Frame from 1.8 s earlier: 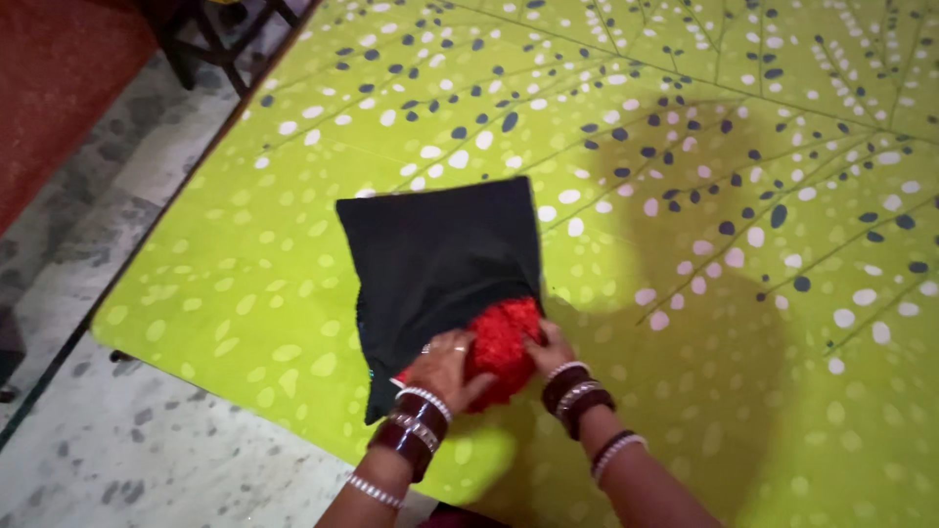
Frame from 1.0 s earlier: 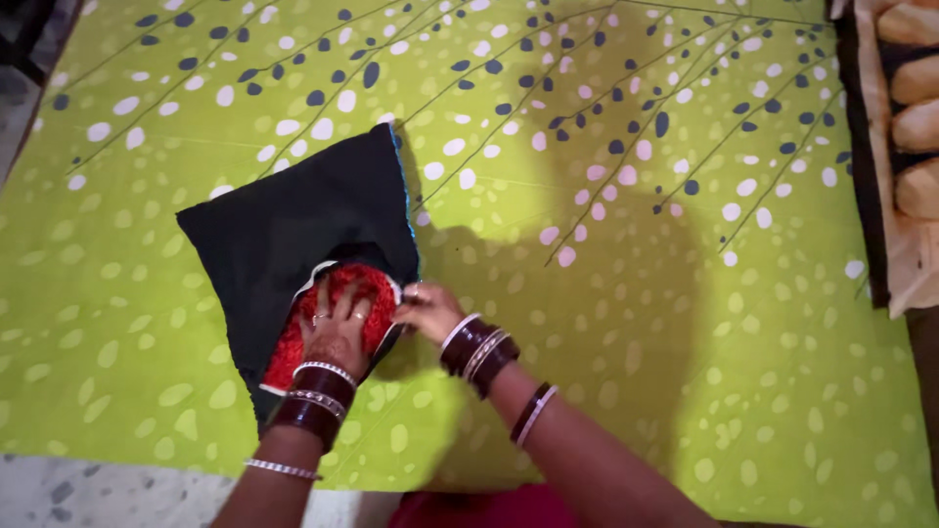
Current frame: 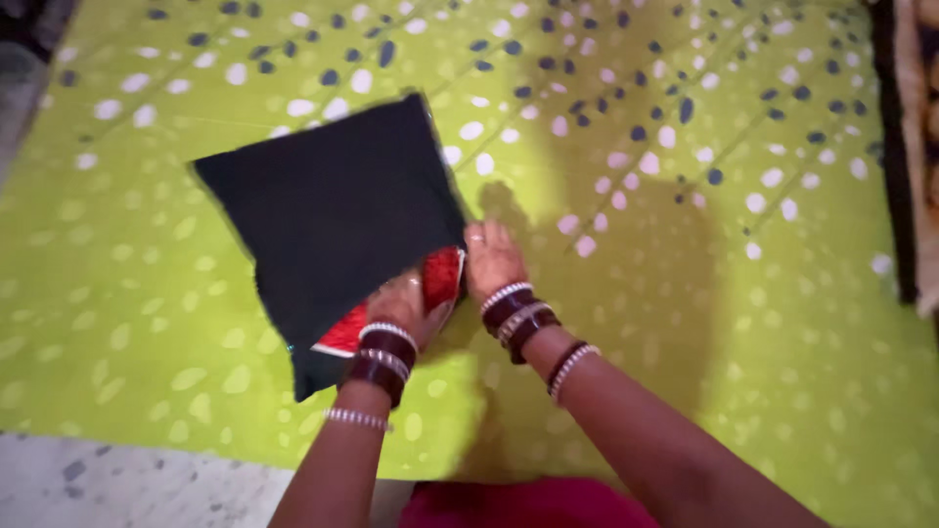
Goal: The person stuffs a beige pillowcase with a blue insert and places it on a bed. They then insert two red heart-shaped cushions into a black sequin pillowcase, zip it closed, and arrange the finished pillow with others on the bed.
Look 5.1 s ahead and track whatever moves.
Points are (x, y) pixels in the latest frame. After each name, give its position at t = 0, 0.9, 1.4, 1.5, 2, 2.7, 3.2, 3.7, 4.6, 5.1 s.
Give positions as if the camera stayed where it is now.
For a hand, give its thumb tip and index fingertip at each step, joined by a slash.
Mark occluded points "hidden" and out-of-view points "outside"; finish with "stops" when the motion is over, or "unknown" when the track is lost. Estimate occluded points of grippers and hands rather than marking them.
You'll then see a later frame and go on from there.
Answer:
black and blue sequin pillowcase: (337, 235) (383, 250) (370, 244) (364, 247) (365, 253) (367, 261) (371, 253) (383, 253) (415, 318) (400, 331)
red heart-shaped cushion: (396, 301) (410, 327) (409, 304) (402, 306) (400, 314) (417, 324) (427, 315) (437, 296) (469, 214) (465, 231)
left hand: (444, 309)/(425, 272) (317, 351)/(331, 364) (293, 362)/(303, 356) (293, 352)/(315, 354) (277, 358)/(283, 368) (410, 367)/(401, 356) (387, 335)/(387, 299) (411, 306)/(386, 267) (330, 210)/(322, 201) (341, 248)/(340, 236)
right hand: (465, 257)/(465, 247) (347, 372)/(342, 347) (330, 360)/(359, 341) (337, 366)/(350, 343) (345, 364)/(342, 339) (452, 322)/(461, 313) (465, 273)/(462, 251) (476, 260)/(475, 241) (413, 90)/(442, 83) (370, 210)/(369, 205)

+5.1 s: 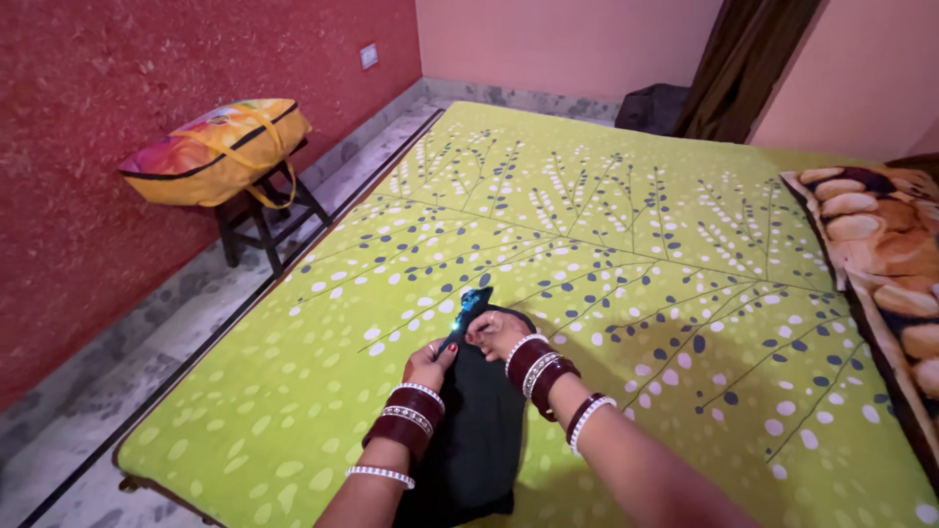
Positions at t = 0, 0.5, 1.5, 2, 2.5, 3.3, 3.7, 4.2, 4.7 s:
black and blue sequin pillowcase: (472, 418) (458, 427) (468, 431) (451, 434) (477, 430) (451, 422) (447, 351) (462, 426) (463, 450)
red heart-shaped cushion: (527, 347) (524, 360) (530, 369) hidden hidden hidden hidden hidden hidden
left hand: (456, 342)/(454, 342) (435, 334)/(433, 342) (446, 345)/(436, 350) (416, 356)/(403, 359) (450, 380)/(447, 370) (418, 379)/(435, 363) (379, 322)/(388, 311) (435, 473)/(442, 465) (481, 453)/(460, 409)
right hand: (472, 336)/(472, 334) (440, 350)/(446, 349) (461, 379)/(462, 382) (503, 365)/(502, 370) (466, 369)/(468, 371) (514, 376)/(500, 316) (516, 292)/(513, 273) (552, 456)/(544, 456) (489, 465)/(490, 425)

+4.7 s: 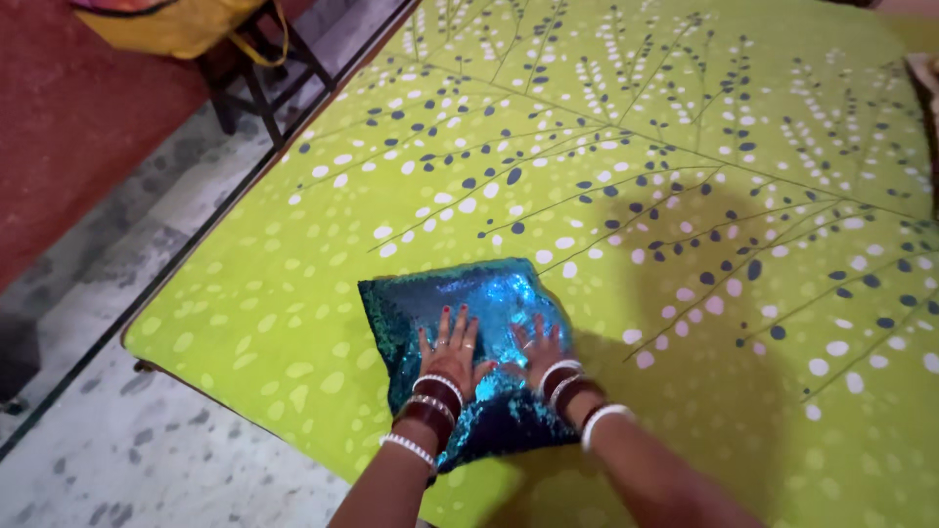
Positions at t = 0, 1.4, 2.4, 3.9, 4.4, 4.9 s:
black and blue sequin pillowcase: (472, 356) (506, 368) (495, 360) (483, 356) (489, 359) (479, 343)
left hand: (490, 363)/(471, 318) (432, 283)/(412, 296) (470, 350)/(450, 316) (463, 331)/(452, 302) (489, 376)/(475, 336) (436, 384)/(392, 399)
right hand: (498, 371)/(502, 332) (484, 329)/(484, 292) (533, 283)/(542, 263) (533, 366)/(541, 333) (526, 367)/(523, 338) (529, 277)/(536, 257)

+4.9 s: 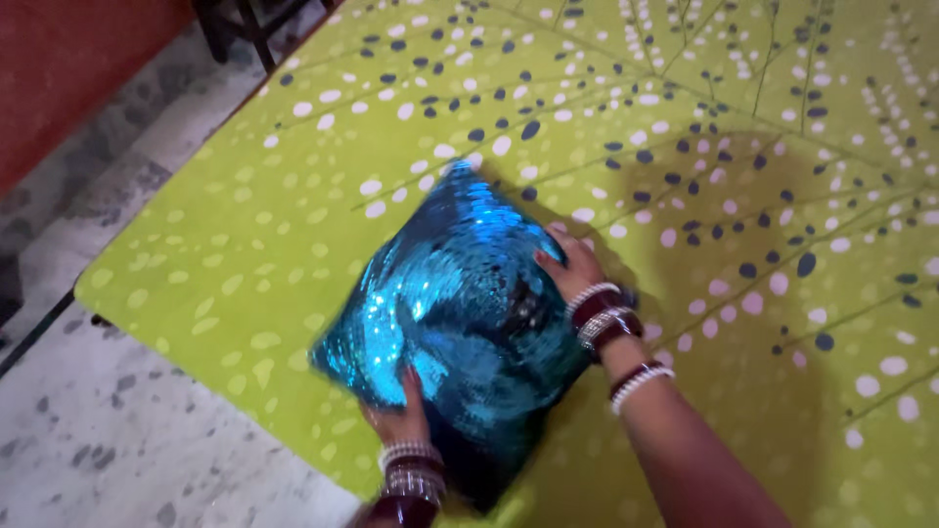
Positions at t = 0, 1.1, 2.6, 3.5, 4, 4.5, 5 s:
black and blue sequin pillowcase: (469, 330) (486, 333) (480, 328) (498, 327) (481, 334) (483, 328) (485, 326)
left hand: (418, 372)/(369, 383) (417, 254)/(387, 231) (411, 284)/(410, 279) (431, 360)/(419, 361) (436, 325)/(411, 301) (456, 336)/(422, 303) (448, 329)/(428, 294)
right hand: (534, 260)/(543, 236) (384, 349)/(380, 316) (502, 261)/(526, 225) (434, 317)/(424, 279) (430, 333)/(434, 292) (589, 333)/(612, 316) (572, 273)/(583, 261)

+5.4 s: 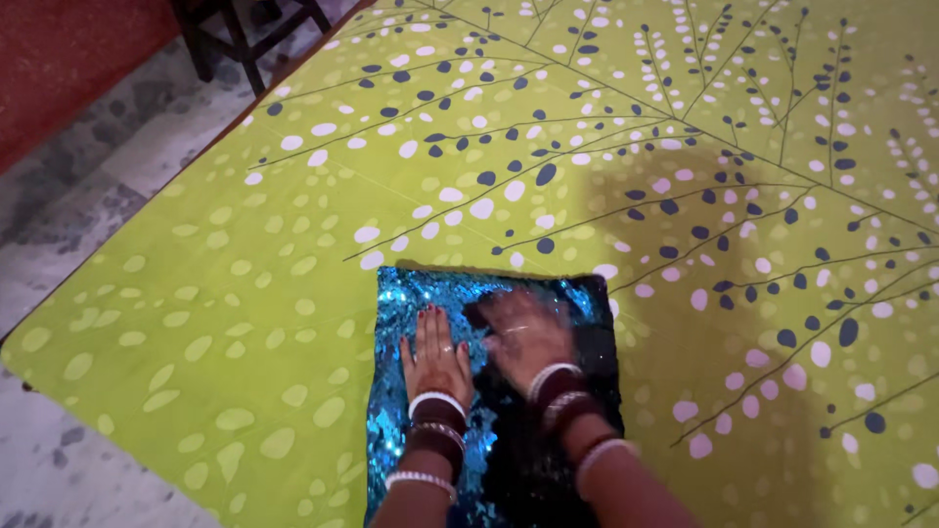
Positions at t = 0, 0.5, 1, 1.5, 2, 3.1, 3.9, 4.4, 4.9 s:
black and blue sequin pillowcase: (496, 403) (496, 398) (505, 401) (501, 401) (510, 401) (503, 432) (514, 434) (515, 423) (507, 433)
left hand: (460, 345)/(436, 308) (472, 365)/(449, 328) (395, 366)/(373, 346) (379, 386)/(369, 370) (397, 368)/(403, 362) (372, 383)/(387, 376) (400, 476)/(410, 474) (376, 481)/(399, 484) (386, 506)/(386, 511)
right hand: (491, 344)/(488, 320) (447, 330)/(444, 302) (426, 337)/(429, 324) (421, 327)/(430, 298) (449, 330)/(458, 289) (464, 384)/(478, 341) outside/(384, 501) outside/(405, 498) (543, 525)/(579, 479)

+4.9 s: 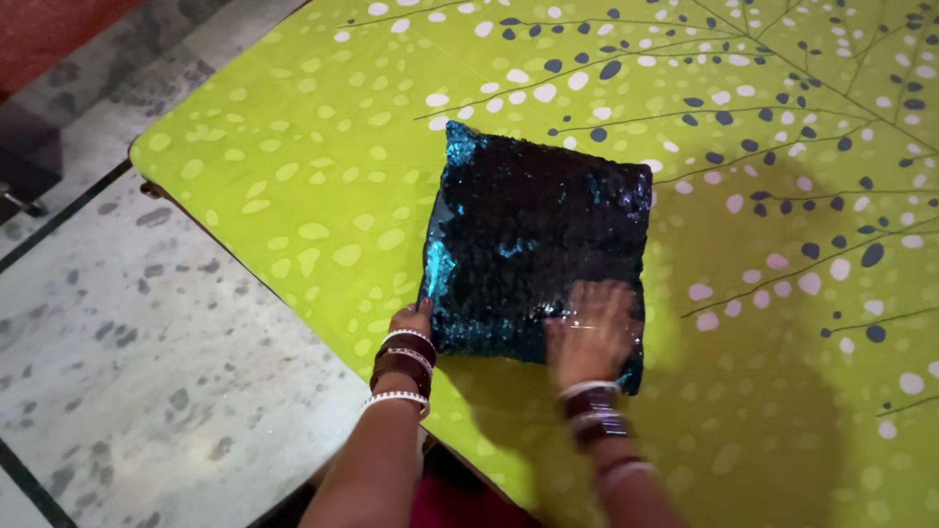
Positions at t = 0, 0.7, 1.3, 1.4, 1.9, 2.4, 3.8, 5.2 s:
black and blue sequin pillowcase: (537, 255) (542, 257) (545, 250) (541, 252) (537, 260) (534, 278) outside outside
left hand: (427, 298)/(425, 308) (501, 290)/(471, 256) (406, 302)/(359, 293) (417, 284)/(375, 274) (434, 273)/(424, 278) (459, 211)/(441, 226) outside outside
right hand: (553, 321)/(591, 290) (600, 319)/(629, 289) (582, 313)/(609, 281) (588, 307)/(617, 280) (520, 278)/(539, 238) (616, 268)/(605, 271) outside outside

